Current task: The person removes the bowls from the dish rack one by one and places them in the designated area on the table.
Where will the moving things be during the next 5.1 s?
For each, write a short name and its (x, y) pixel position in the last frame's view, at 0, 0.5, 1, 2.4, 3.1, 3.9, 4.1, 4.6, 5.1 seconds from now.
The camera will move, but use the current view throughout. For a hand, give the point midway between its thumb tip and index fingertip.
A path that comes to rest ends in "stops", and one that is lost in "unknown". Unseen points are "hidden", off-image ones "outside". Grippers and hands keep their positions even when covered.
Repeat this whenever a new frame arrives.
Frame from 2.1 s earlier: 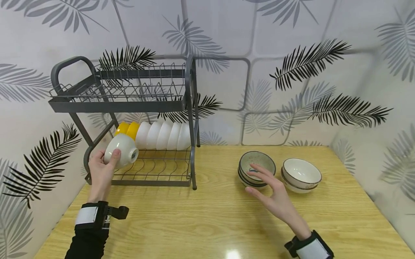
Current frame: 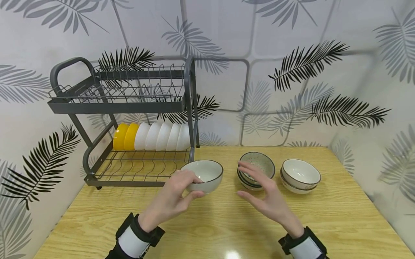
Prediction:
white ceramic bowl with dark rim: (202, 177) (213, 185) (220, 190) (225, 192) (238, 189) (256, 179) (264, 176) (283, 165) (297, 163)
left hand: (205, 187) (215, 196) (219, 201) (223, 203) (218, 194) (214, 196) stops
right hand: (237, 177) (228, 185) (222, 198) (227, 207) (238, 203) (256, 193) (261, 190) (275, 180) (287, 174)

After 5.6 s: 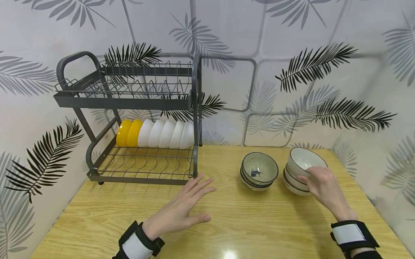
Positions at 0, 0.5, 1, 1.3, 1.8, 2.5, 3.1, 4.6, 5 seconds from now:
right hand: (296, 173) (294, 176) (294, 178) (294, 179) (291, 177) (289, 170) (286, 171) (259, 187) (251, 189)

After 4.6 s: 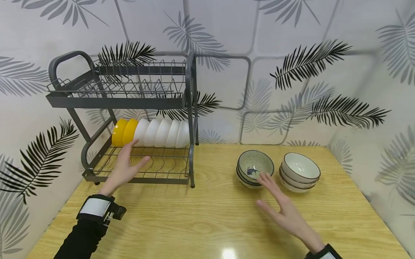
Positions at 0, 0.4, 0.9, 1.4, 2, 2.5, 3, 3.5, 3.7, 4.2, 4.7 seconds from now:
yellow bowl: (118, 132) (118, 132) (118, 132) (121, 132) (120, 131) (115, 123) (115, 120) (126, 121) (132, 121) (146, 126) (164, 132)
left hand: (149, 148) (134, 136) (126, 128) (125, 131) (124, 132) (115, 125) (115, 121) (126, 121) (131, 123) (144, 133) (159, 141)
right hand: (255, 185) (246, 187) (239, 189) (236, 191) (238, 191) (238, 191) (240, 188) (244, 185) (245, 183) (247, 181) (248, 172)

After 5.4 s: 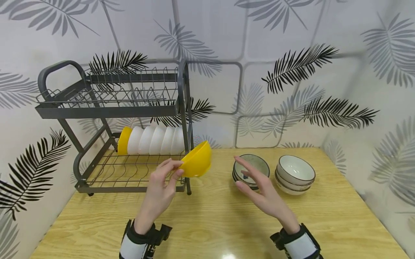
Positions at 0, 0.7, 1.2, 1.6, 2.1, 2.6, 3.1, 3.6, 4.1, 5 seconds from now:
yellow bowl: (196, 160) (220, 183) (226, 192) (228, 195) (239, 201) (245, 208) (252, 211) (255, 214) stops
left hand: (188, 166) (211, 185) (217, 194) (220, 201) (221, 194) unknown
right hand: (236, 168) (230, 173) (234, 194) (237, 203) (243, 216) (251, 222) (256, 225) (259, 228) (256, 227) (249, 192)

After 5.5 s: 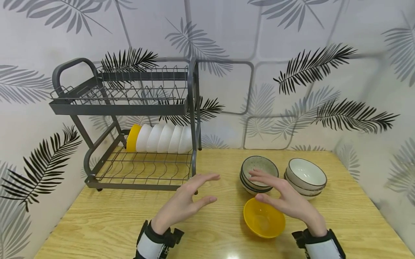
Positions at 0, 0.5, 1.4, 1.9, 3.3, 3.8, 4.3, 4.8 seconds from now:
yellow bowl: (133, 138) (133, 138) (133, 138) (133, 138) (134, 137) (132, 137) (127, 132) (127, 130)
left hand: (218, 182) (211, 174) (179, 157) (150, 135) (138, 136) (134, 136) (127, 131) (128, 133)
right hand: (249, 183) (249, 176) (259, 172) stops

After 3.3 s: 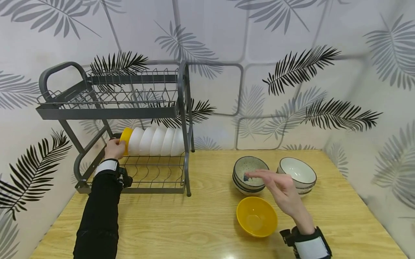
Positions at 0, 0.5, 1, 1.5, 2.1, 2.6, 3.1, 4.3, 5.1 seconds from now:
yellow bowl: (125, 140) (124, 140) (118, 135) (117, 134) (137, 139) (156, 147) (180, 160) (218, 185) (228, 197)
left hand: (130, 140) (126, 139) (119, 134) (119, 136) (138, 144) (155, 154) (177, 164) (212, 186) (223, 197)
right hand: (253, 171) (253, 171) (254, 171) (252, 171) (251, 171) (250, 172) (248, 173) (235, 180) (240, 196)

